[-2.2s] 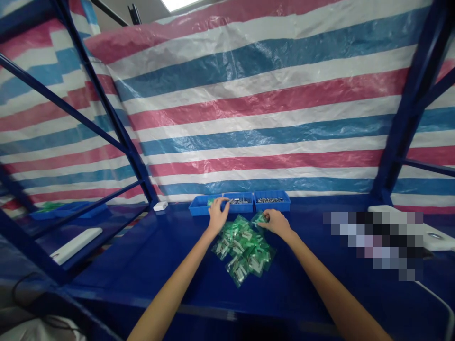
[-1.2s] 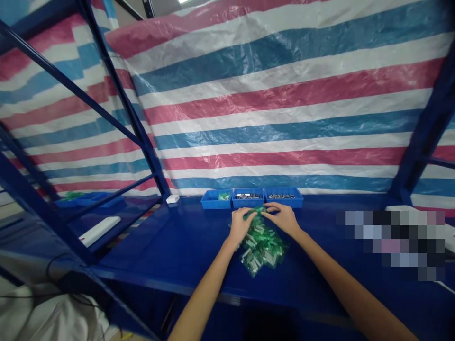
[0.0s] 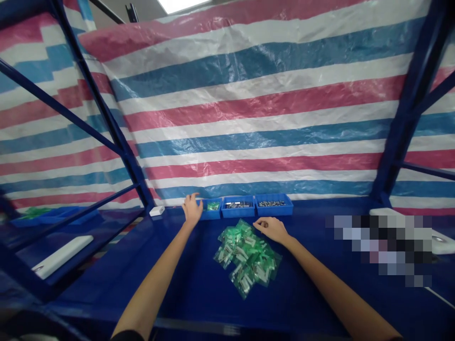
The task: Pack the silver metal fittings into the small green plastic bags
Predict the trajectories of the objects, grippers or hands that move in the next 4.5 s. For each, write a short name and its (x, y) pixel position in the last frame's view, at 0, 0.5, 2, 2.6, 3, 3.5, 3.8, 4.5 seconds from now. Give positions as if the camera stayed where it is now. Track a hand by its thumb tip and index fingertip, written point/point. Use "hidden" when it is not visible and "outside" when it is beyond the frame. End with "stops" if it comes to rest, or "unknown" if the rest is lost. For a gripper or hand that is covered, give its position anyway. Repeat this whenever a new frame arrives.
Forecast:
small green plastic bag: hidden hidden (253, 220) (259, 212) (254, 220) (251, 219) (251, 218) (213, 198)
pile of green plastic bags: (247, 255) (242, 254) (260, 251) stops
left hand: (201, 202)/(200, 195) (273, 290)/(274, 263) (245, 215)/(243, 211) (244, 215)/(243, 213) (249, 216)/(249, 218) (248, 216)/(249, 217) (251, 220)/(250, 217) (208, 197)/(207, 196)
right hand: (255, 224)/(256, 228) (250, 232)/(251, 225) (254, 218)/(253, 219) (263, 207)/(263, 209) (255, 214)/(255, 215) (254, 219)/(254, 215) (257, 218)/(256, 221) (257, 217)/(255, 212)

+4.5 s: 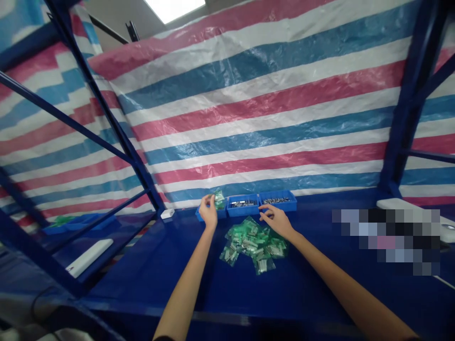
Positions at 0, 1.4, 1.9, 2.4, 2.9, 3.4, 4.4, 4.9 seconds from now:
small green plastic bag: hidden (248, 222) (244, 221) (248, 221) (206, 201) hidden hidden hidden
small green plastic bag: hidden hidden hidden hidden hidden (254, 225) (248, 214) (255, 215)
left hand: (213, 197)/(212, 197) (249, 227)/(249, 227) (239, 221)/(241, 232) (244, 226)/(245, 222) (203, 202)/(202, 204) (228, 212)/(229, 207) (248, 210)/(252, 215) (252, 216)/(252, 215)
right hand: (261, 214)/(259, 210) (253, 224)/(254, 221) (251, 221)/(249, 213) (259, 223)/(255, 229) (256, 220)/(252, 217) (254, 229)/(255, 220) (255, 218)/(251, 210) (257, 219)/(255, 214)

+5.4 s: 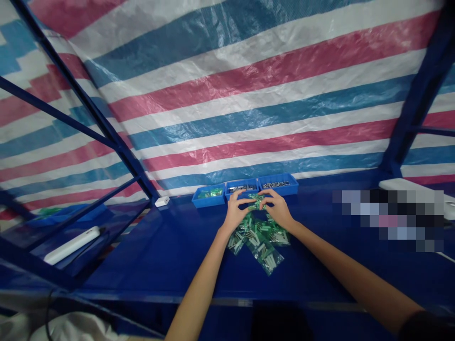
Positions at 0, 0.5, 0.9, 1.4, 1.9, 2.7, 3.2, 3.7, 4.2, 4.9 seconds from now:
small green plastic bag: (256, 201) (205, 190) (192, 188) (204, 194) hidden hidden hidden hidden hidden hidden
small green plastic bag: hidden hidden hidden hidden (275, 208) (260, 196) (253, 195) (256, 195) (258, 198) (203, 192)
left hand: (254, 206)/(255, 201) (202, 191)/(204, 191) (193, 192)/(189, 189) (201, 193)/(197, 188) (210, 195)/(211, 197) (258, 202)/(252, 198) (255, 199)/(246, 191) (257, 200)/(254, 197) (253, 200)/(254, 200) (200, 190)/(200, 191)
right hand: (266, 205)/(260, 210) (264, 202)/(264, 204) (265, 212)/(267, 209) (265, 216)/(266, 209) (270, 220)/(272, 203) (260, 198)/(259, 198) (262, 197)/(261, 193) (261, 199)/(261, 195) (262, 198)/(262, 197) (260, 207)/(258, 207)

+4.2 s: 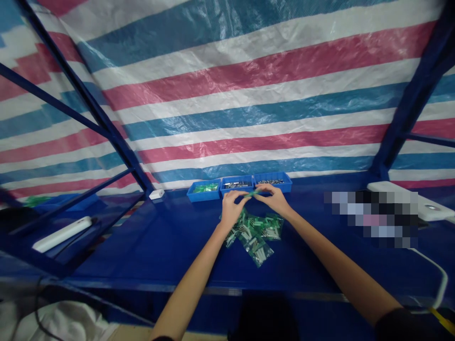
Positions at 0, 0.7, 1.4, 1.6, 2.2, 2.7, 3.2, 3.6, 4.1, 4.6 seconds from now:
small green plastic bag: (252, 194) (198, 187) hidden hidden hidden hidden hidden hidden hidden hidden
small green plastic bag: hidden hidden (270, 218) (270, 210) (266, 190) (256, 189) (252, 192) (205, 178) (204, 186) hidden
pile of green plastic bags: (255, 233) (255, 233) (255, 229) (251, 224) (250, 215) stops
left hand: (247, 196)/(248, 196) (195, 185)/(195, 185) (266, 248)/(265, 217) (275, 233)/(267, 210) (262, 197)/(258, 196) (257, 195)/(257, 193) (249, 189)/(246, 187) (201, 178)/(198, 175) (199, 187)/(201, 183) (209, 190)/(205, 184)
right hand: (256, 195)/(256, 194) (254, 204)/(252, 203) (274, 229)/(266, 209) (269, 220)/(268, 204) (263, 188)/(265, 184) (261, 192)/(262, 193) (259, 186)/(258, 180) (257, 190)/(254, 187) (254, 203)/(253, 200) (259, 214)/(260, 205)

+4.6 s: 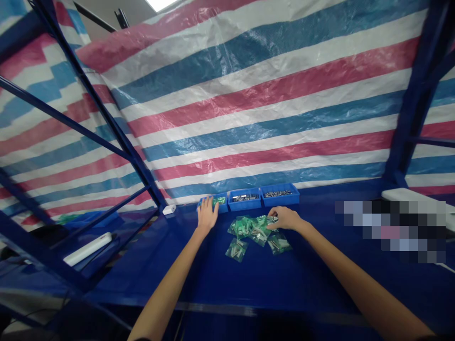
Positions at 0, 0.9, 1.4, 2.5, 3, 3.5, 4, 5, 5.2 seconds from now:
small green plastic bag: (271, 223) (271, 208) (257, 202) (221, 196) hidden hidden hidden hidden hidden
small green plastic bag: hidden hidden hidden (261, 220) (261, 220) (258, 212) (256, 207) (218, 199) (218, 200)
left hand: (218, 204)/(215, 198) (227, 208)/(223, 203) (257, 203)/(254, 202) (220, 193)/(222, 193) (240, 199)/(241, 195) (259, 215)/(256, 207) (254, 210)/(253, 213) (211, 199)/(212, 197) (214, 199)/(215, 194)
right hand: (268, 227)/(269, 218) (269, 202)/(271, 199) (262, 202)/(262, 199) (260, 205)/(258, 205) (259, 225)/(262, 214) (262, 213)/(264, 212) (264, 208)/(261, 210) (260, 208)/(257, 204) (260, 209)/(256, 206)

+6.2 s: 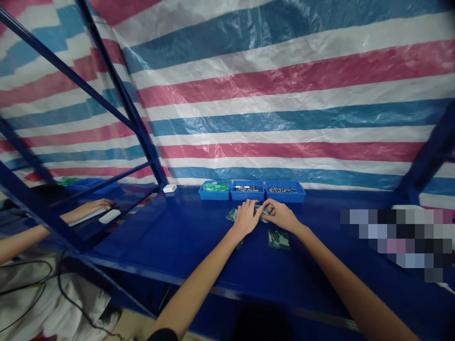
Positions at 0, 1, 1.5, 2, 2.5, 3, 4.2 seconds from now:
small green plastic bag: (264, 211) (243, 195) (212, 186) hidden hidden hidden hidden
small green plastic bag: (279, 240) (279, 240) (279, 240) (274, 231) (268, 203) (257, 202) (210, 186)
small green plastic bag: (238, 236) (238, 236) (238, 236) (241, 240) (264, 235) stops
pile of green plastic bags: (242, 216) (242, 216) (242, 216) (242, 215) (239, 216) (253, 218) (253, 218)
left hand: (262, 208)/(261, 205) (238, 193)/(238, 193) (206, 188)/(209, 188) (253, 224)/(257, 214) (262, 209)/(257, 198) (256, 204)/(256, 202) (203, 188)/(206, 189)
right hand: (262, 217)/(263, 209) (262, 208)/(260, 203) (261, 207)/(256, 209) (269, 238)/(261, 219) (264, 203)/(266, 195) (263, 204)/(263, 205) (257, 215)/(257, 210)

